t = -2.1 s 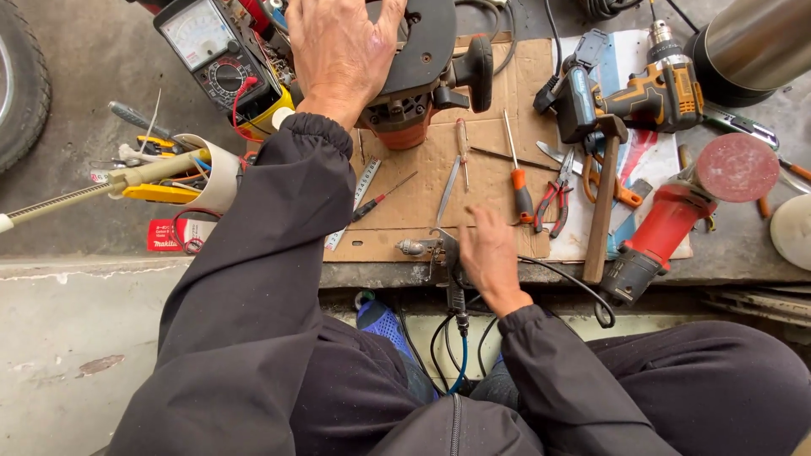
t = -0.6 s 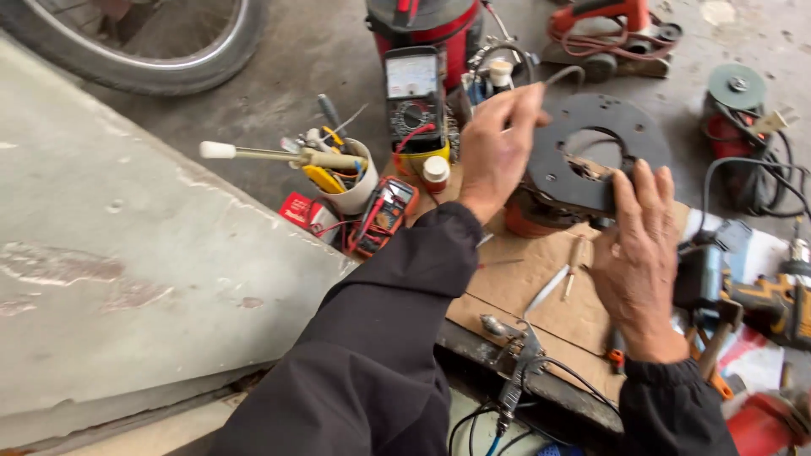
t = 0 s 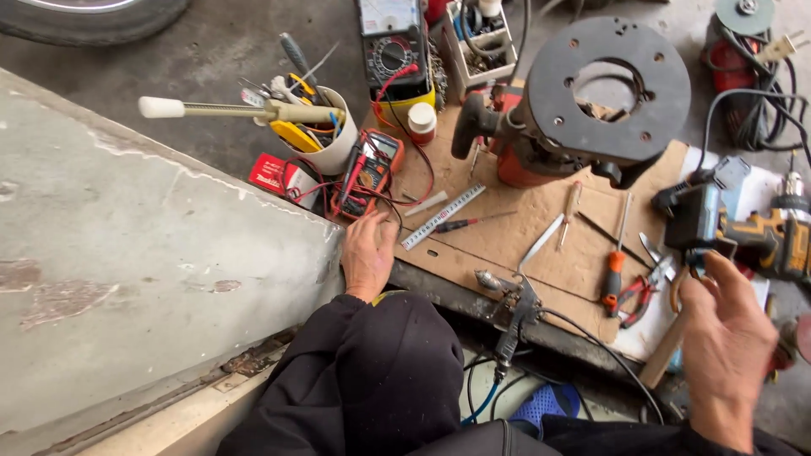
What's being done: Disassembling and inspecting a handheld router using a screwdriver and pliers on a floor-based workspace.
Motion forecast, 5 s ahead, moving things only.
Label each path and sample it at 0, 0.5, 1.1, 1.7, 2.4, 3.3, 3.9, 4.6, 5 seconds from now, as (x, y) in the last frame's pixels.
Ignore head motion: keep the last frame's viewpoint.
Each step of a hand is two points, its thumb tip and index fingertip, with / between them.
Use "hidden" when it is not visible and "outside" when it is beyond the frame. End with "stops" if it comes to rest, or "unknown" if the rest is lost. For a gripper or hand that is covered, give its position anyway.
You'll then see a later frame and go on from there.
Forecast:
red angle grinder with sanding disc: (796, 345) (796, 345) (743, 332) outside (786, 332) outside stops
wooden-handled hammer: (672, 336) (672, 336) (672, 336) (672, 336) (672, 336) (730, 311) (735, 317) (742, 325) (742, 325)
black multimeter probe: (387, 218) (400, 221) (408, 241) stops
left hand: (393, 232)/(385, 219) (415, 220)/(404, 206) (466, 216)/(471, 190) (484, 206)/(484, 190) (480, 204)/(478, 194) (488, 216)/(484, 204) (501, 220)/(507, 181) (532, 259)/(522, 235) (519, 265)/(509, 242)
right hand: (693, 287)/(713, 256) outside (695, 330)/(715, 341) (759, 366)/(793, 366) (736, 338)/(767, 337) (682, 324)/(723, 318) (779, 215)/(770, 213) (700, 162)/(697, 172) (617, 262)/(623, 266)

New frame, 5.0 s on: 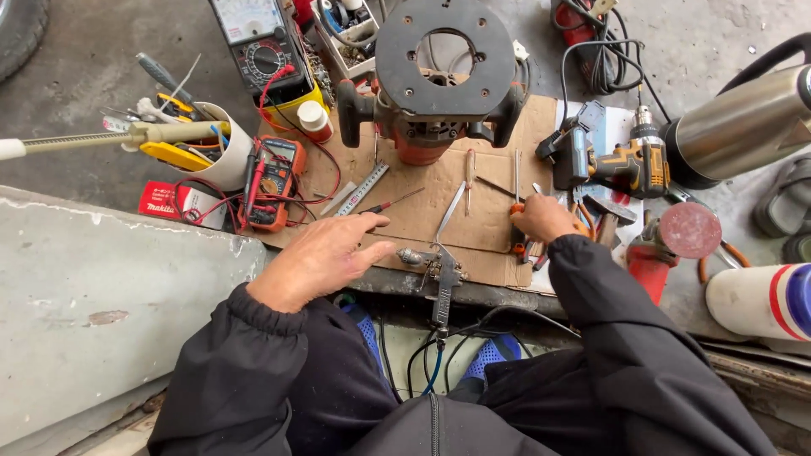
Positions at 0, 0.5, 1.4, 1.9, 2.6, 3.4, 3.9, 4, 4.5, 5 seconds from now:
red plunge router with black base: (437, 82) (437, 82) (437, 82) (461, 65) (449, 64) (455, 58) stops
orange and black screwdriver: (517, 213) (525, 202) (532, 220) (513, 205) (503, 199) (501, 188) (498, 224) (499, 224) (471, 209) (471, 209)
left hand: (387, 246)/(384, 224) (402, 280)/(390, 280) (512, 140)/(513, 133) (528, 31)/outside (524, 14)/outside (525, 29)/outside (528, 24)/outside stops
right hand: (518, 218)/(527, 220) (527, 204)/(524, 203) (518, 227)/(521, 203) (502, 216)/(503, 192) (492, 209)/(502, 180) (491, 193)/(492, 176) (487, 222)/(490, 212) (490, 225)/(500, 216) (497, 103)/(487, 98) (493, 98)/(488, 106)

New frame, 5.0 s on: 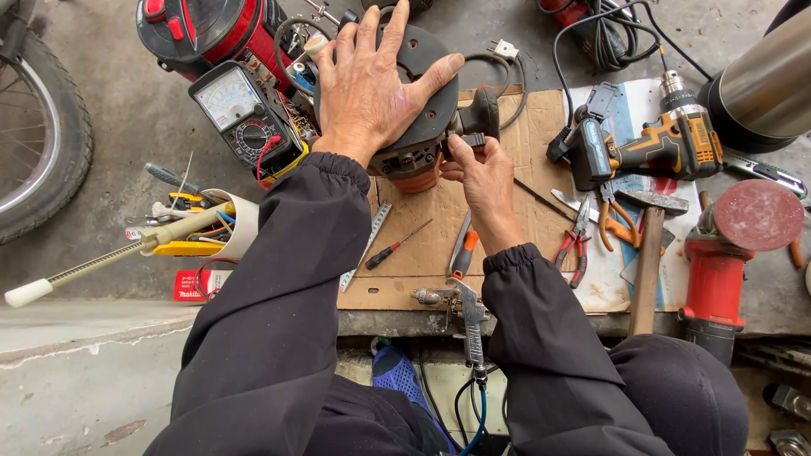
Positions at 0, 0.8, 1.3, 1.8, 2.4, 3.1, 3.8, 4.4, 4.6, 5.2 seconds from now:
red plunge router with black base: (403, 108) (398, 116) (394, 123) (392, 129) (397, 122) (392, 122) (395, 126) (395, 123) (396, 126) (350, 153)
left hand: (457, 66)/(401, 5) (456, 69)/(399, 10) (451, 64)/outside (426, 179)/(373, 103) (423, 166)/(377, 109) (416, 167)/(373, 111) (414, 171)/(374, 115) (411, 170)/(378, 117) (410, 170)/(377, 117) (273, 187)/(299, 184)
right hand: (455, 140)/(455, 146) (443, 150)/(443, 140) (441, 163)/(450, 134) (496, 165)/(503, 157) (442, 160)/(476, 152) (454, 142)/(508, 95) (472, 151)/(472, 179) (460, 152)/(471, 162) (458, 152)/(474, 163) (469, 102)/(469, 103)

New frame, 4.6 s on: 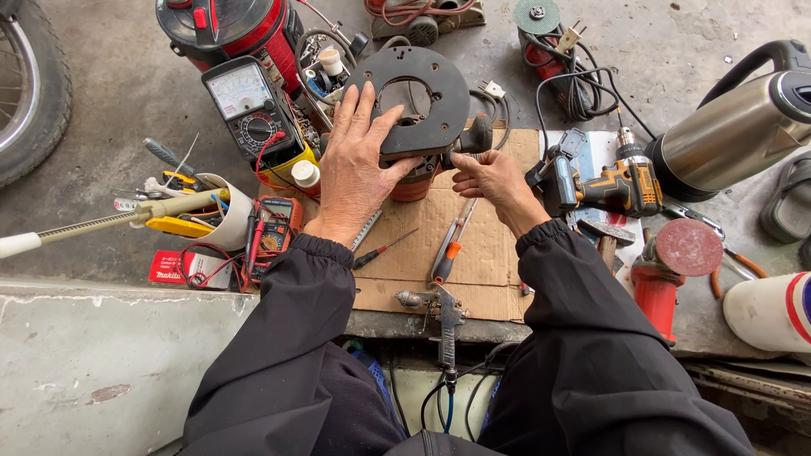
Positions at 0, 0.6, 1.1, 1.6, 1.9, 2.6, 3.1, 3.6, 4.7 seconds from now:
red plunge router with black base: (411, 120) (373, 132) (379, 126) (385, 132) (383, 134) (382, 134) stops
left hand: (416, 159)/(399, 108) (285, 158)/(308, 160) (357, 180)/(366, 179) (356, 175)/(365, 180) (359, 179)/(365, 181) (359, 171)/(364, 188) (356, 174)/(362, 189) (360, 173)/(370, 187) (352, 173)/(365, 181)
right hand: (455, 154)/(464, 168) (480, 104)/(479, 105) (332, 87)/(367, 41) (339, 92)/(372, 49) (339, 93)/(369, 53) (331, 93)/(363, 50) (331, 93)/(364, 51) (330, 95)/(360, 56) (329, 95)/(358, 56)

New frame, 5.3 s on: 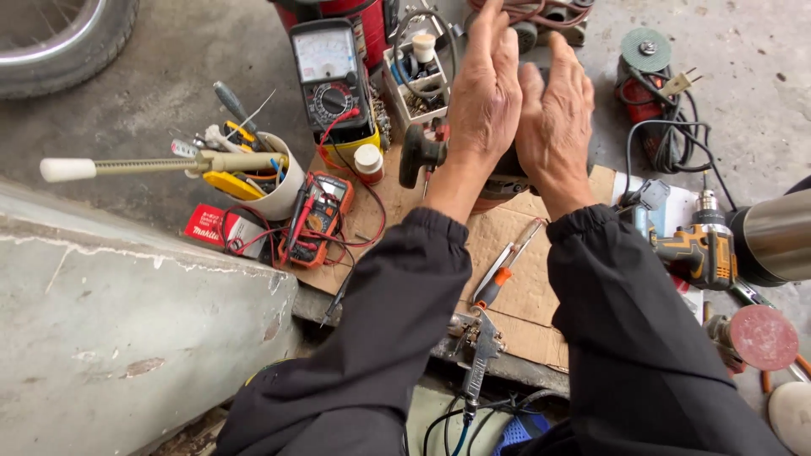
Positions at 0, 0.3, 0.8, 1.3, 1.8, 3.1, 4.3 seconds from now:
red plunge router with black base: (501, 146) (508, 134) (530, 134) (529, 139) (529, 139) (520, 175) (547, 168)
left hand: (508, 41)/outside (570, 93)/(562, 48) (599, 102)/(578, 60) (598, 100)/(575, 62) (600, 99)/(579, 57) (440, 222)/(447, 196) (480, 145)/(452, 149)
right hand: (532, 74)/(557, 37) (631, 77)/(629, 38) (568, 187)/(542, 186) (556, 185)/(547, 189) (551, 185)/(553, 188) (641, 363)/(645, 333) (620, 182)/(611, 187)

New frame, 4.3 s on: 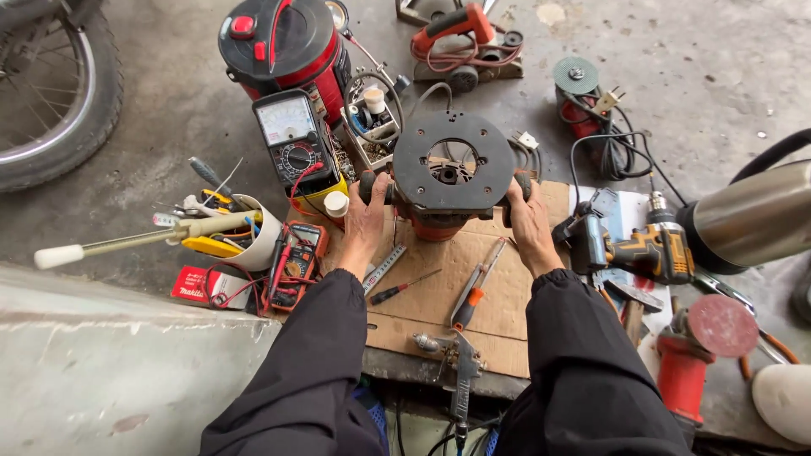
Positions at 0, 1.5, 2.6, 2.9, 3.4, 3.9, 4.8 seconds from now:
red plunge router with black base: (446, 175) (416, 237) (413, 236) (413, 237) (415, 239) (418, 231) (399, 225)
left hand: (385, 168)/(372, 176) (367, 213)/(361, 240) (361, 213)/(359, 243) (361, 216)/(361, 242) (363, 214)/(360, 231) (366, 192)/(353, 204) (360, 209)/(344, 215)
right hand: (504, 172)/(510, 178) (461, 212)/(444, 195) (463, 236)/(479, 214) (464, 235)/(470, 241) (465, 200)/(471, 227) (474, 188)/(479, 207) (365, 286)/(436, 258)

